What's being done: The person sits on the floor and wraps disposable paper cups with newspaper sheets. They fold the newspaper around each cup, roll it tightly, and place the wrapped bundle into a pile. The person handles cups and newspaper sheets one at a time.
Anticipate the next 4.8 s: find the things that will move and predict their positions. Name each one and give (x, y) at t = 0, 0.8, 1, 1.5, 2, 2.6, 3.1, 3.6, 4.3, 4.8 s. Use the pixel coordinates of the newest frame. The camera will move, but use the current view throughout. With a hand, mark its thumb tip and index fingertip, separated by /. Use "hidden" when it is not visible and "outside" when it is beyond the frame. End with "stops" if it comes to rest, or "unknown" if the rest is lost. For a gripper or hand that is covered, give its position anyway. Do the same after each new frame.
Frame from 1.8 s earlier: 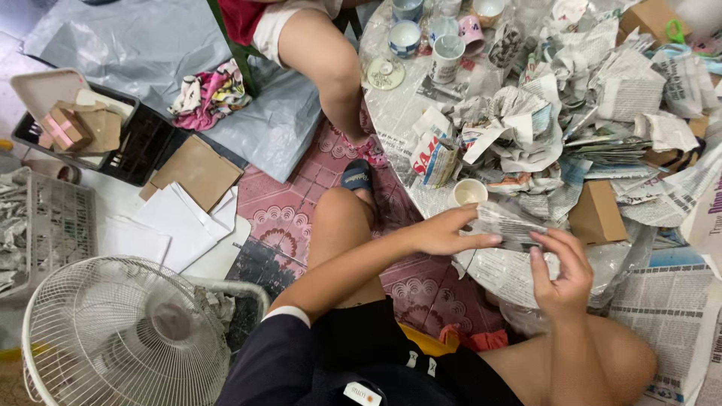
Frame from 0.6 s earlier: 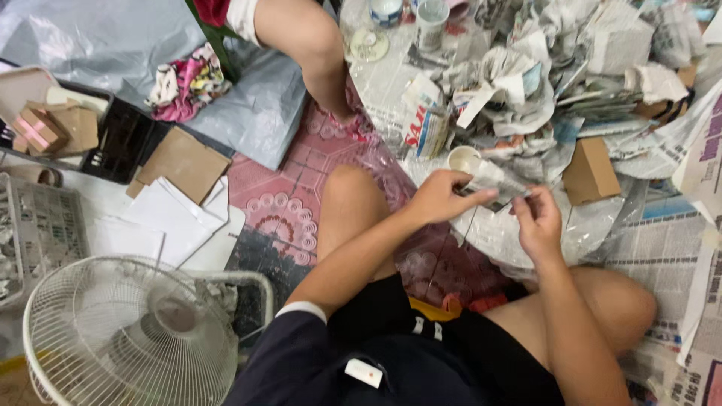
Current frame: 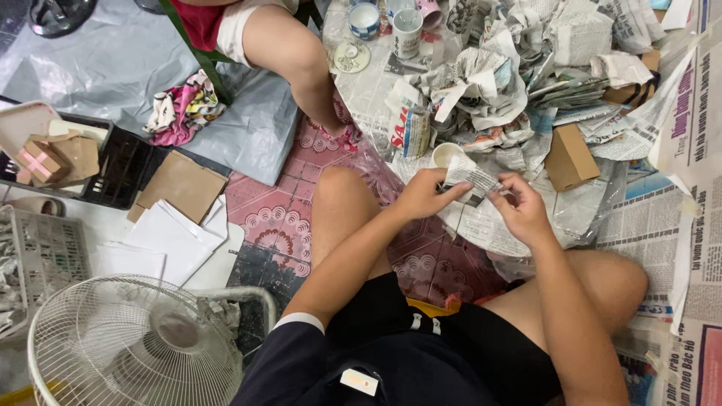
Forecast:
white cup with blue emblem: (447, 157) (447, 157) (447, 157) (447, 157) (447, 157) (447, 157) (447, 157) (447, 157) (452, 150) (483, 165)
newspaper piece with blue print: (472, 178) (497, 188) (496, 190) (493, 191) (467, 140) (480, 169) (502, 191) (490, 202) (471, 210) (473, 213)
left hand: (471, 189)/(467, 186) (465, 216)/(479, 198) (485, 227)/(486, 196) (473, 195)/(474, 192) (429, 150)/(435, 152) (437, 161)/(442, 161) (476, 210)/(470, 208) (463, 206)/(452, 199) (449, 169)/(442, 162) (474, 166)/(477, 169)
right hand: (494, 194)/(500, 191) (484, 212)/(500, 169) (504, 205)/(499, 163) (514, 196)/(502, 160) (475, 203)/(507, 157) (487, 197)/(492, 179) (520, 200)/(528, 177) (509, 205)/(520, 189) (490, 215)/(509, 204) (486, 215)/(513, 195)

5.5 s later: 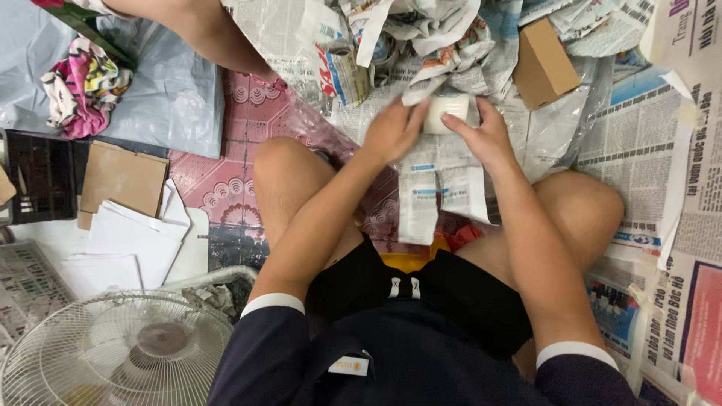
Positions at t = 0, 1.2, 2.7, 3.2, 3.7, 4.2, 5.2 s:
white cup with blue emblem: (449, 114) (446, 115) (436, 125) (428, 132) stops
newspaper piece with blue print: (440, 175) (449, 166) (420, 159) (418, 160) (417, 160) (419, 151) (428, 139)
left hand: (425, 108)/(422, 104) (439, 142)/(430, 101) (406, 137)/(438, 93) (402, 135)/(440, 93) (403, 125)/(439, 108) (413, 145)/(425, 120) (401, 147)/(418, 99)
right hand: (447, 121)/(461, 103) (449, 131)/(464, 94) (461, 105)/(463, 98) (443, 127)/(444, 121) (428, 133)/(443, 111) (418, 146)/(439, 105) (425, 137)/(432, 109)

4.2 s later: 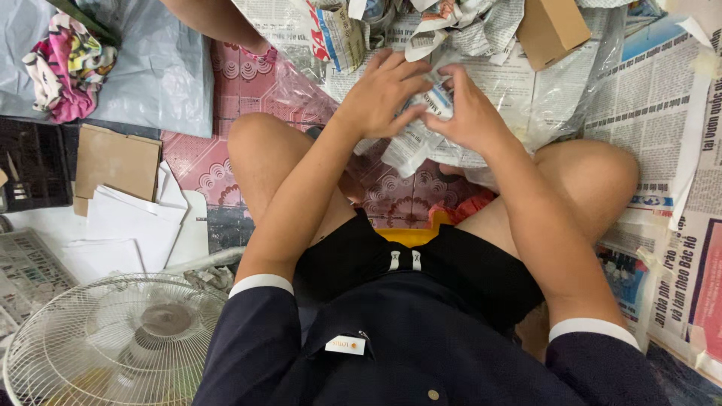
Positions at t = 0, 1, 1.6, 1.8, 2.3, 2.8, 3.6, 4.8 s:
white cup with blue emblem: (434, 101) (432, 101) (427, 112) (424, 106) (424, 105) (421, 109) (465, 95) (467, 90)
newspaper piece with blue print: (423, 122) (432, 110) (427, 114) (424, 107) (424, 107) (421, 109) (465, 96) (470, 92)
left hand: (417, 115)/(429, 87) (403, 119)/(420, 67) (405, 132)/(418, 84) (407, 127)/(421, 74) (400, 130)/(415, 65) (410, 127)/(426, 62) (441, 90)/(438, 69) (443, 114)/(439, 60)
right hand: (421, 117)/(442, 72) (428, 107)/(436, 76) (420, 133)/(433, 88) (421, 128)/(436, 79) (415, 127)/(432, 82) (418, 134)/(424, 81) (451, 131)/(472, 62) (462, 132)/(479, 58)

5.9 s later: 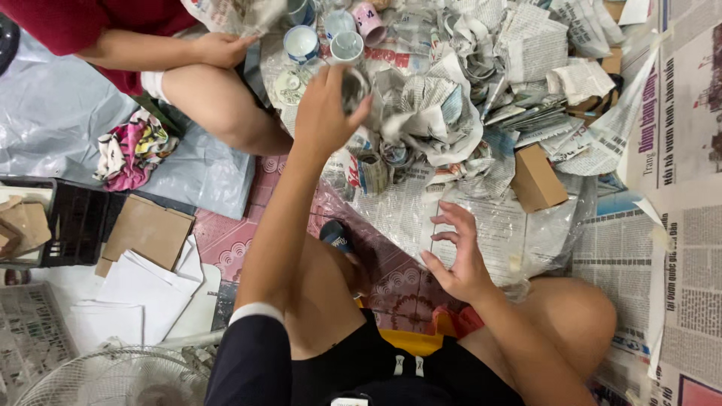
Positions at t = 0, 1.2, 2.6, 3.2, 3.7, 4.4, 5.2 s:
white cup with blue emblem: (353, 90) (391, 55) stops
newspaper piece with blue print: (355, 95) (391, 63) stops
clear glass cup: hidden (362, 88) (395, 194) (395, 189) stops
newspaper piece with black headline: (581, 81) (581, 81) (581, 81) (581, 81) (581, 81) (581, 81) (604, 145)
left hand: (368, 98)/(347, 65) (367, 91)/(366, 73) (409, 228)/(403, 210) (406, 211)/(405, 193) (443, 224)/(453, 217) (470, 266)/(485, 256) (445, 238)/(457, 225)
right hand: (424, 253)/(446, 214) (414, 263)/(417, 233) (435, 248)/(443, 218) (455, 241)/(463, 211) (694, 130)/(699, 113) (546, 128)/(553, 120) (582, 180)/(586, 176)

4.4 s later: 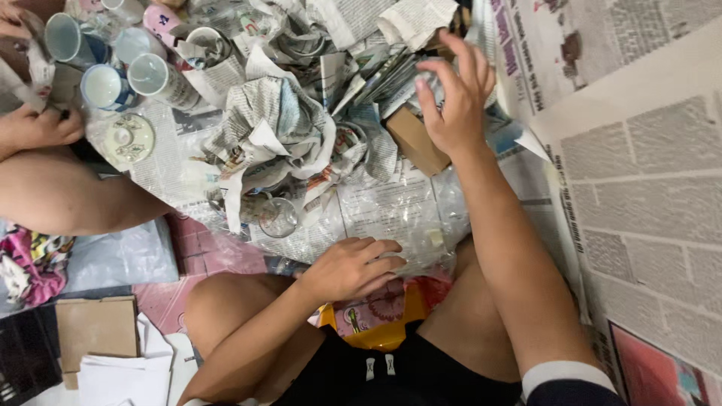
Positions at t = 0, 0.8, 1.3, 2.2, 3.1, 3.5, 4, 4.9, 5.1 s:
newspaper piece with black headline: (415, 20) (454, 124) (339, 275) (349, 286) (341, 289) (356, 289) (375, 275) (372, 296) (370, 278)
left hand: (387, 279)/(396, 264) (334, 278)/(335, 265) (316, 285)/(337, 302) (326, 314)/(323, 307) (315, 285)/(317, 286) (288, 262)/(311, 254) (345, 306)/(333, 259) (335, 265)/(328, 250) (317, 263)/(309, 254)
right hand: (420, 86)/(425, 73) (447, 167)/(450, 161) (371, 298)/(382, 280) (369, 267)/(379, 255) (342, 313)/(337, 263) (384, 261)/(385, 247) (400, 256)/(400, 232) (380, 248)/(386, 231) (396, 231)/(401, 227)

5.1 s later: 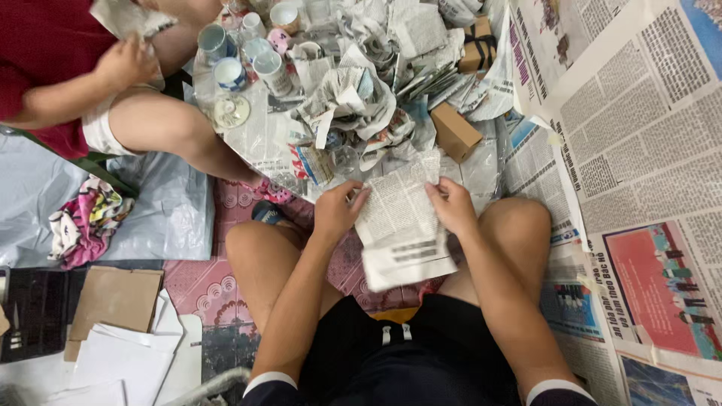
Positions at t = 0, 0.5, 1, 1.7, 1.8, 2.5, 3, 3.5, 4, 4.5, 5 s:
clear glass cup: (346, 161) (339, 166) (346, 160) (390, 189) (386, 187) (378, 182) (376, 185) (374, 189) (378, 197) (379, 199) (385, 198)
newspaper piece with black headline: (402, 221) (391, 216) (381, 208) (382, 226) (376, 226) (371, 224) (378, 222) (374, 226) (368, 236) (372, 237) (375, 231)
left hand: (368, 191)/(361, 186) (350, 181)/(344, 160) (345, 174)/(337, 175) (372, 199)/(370, 203) (371, 199)/(368, 203) (362, 196)/(353, 194) (364, 199)/(352, 185) (361, 195)/(347, 182) (379, 214)/(374, 171) (373, 216)/(370, 187) (373, 217)/(367, 186)
right hand: (426, 186)/(428, 190) (415, 191)/(422, 192) (415, 192)/(421, 192) (402, 208)/(406, 192) (402, 210)/(404, 196) (388, 188)/(398, 169) (382, 205)/(393, 173) (380, 206)/(385, 167) (384, 215)/(380, 178) (380, 220)/(380, 175) (386, 208)/(390, 184)

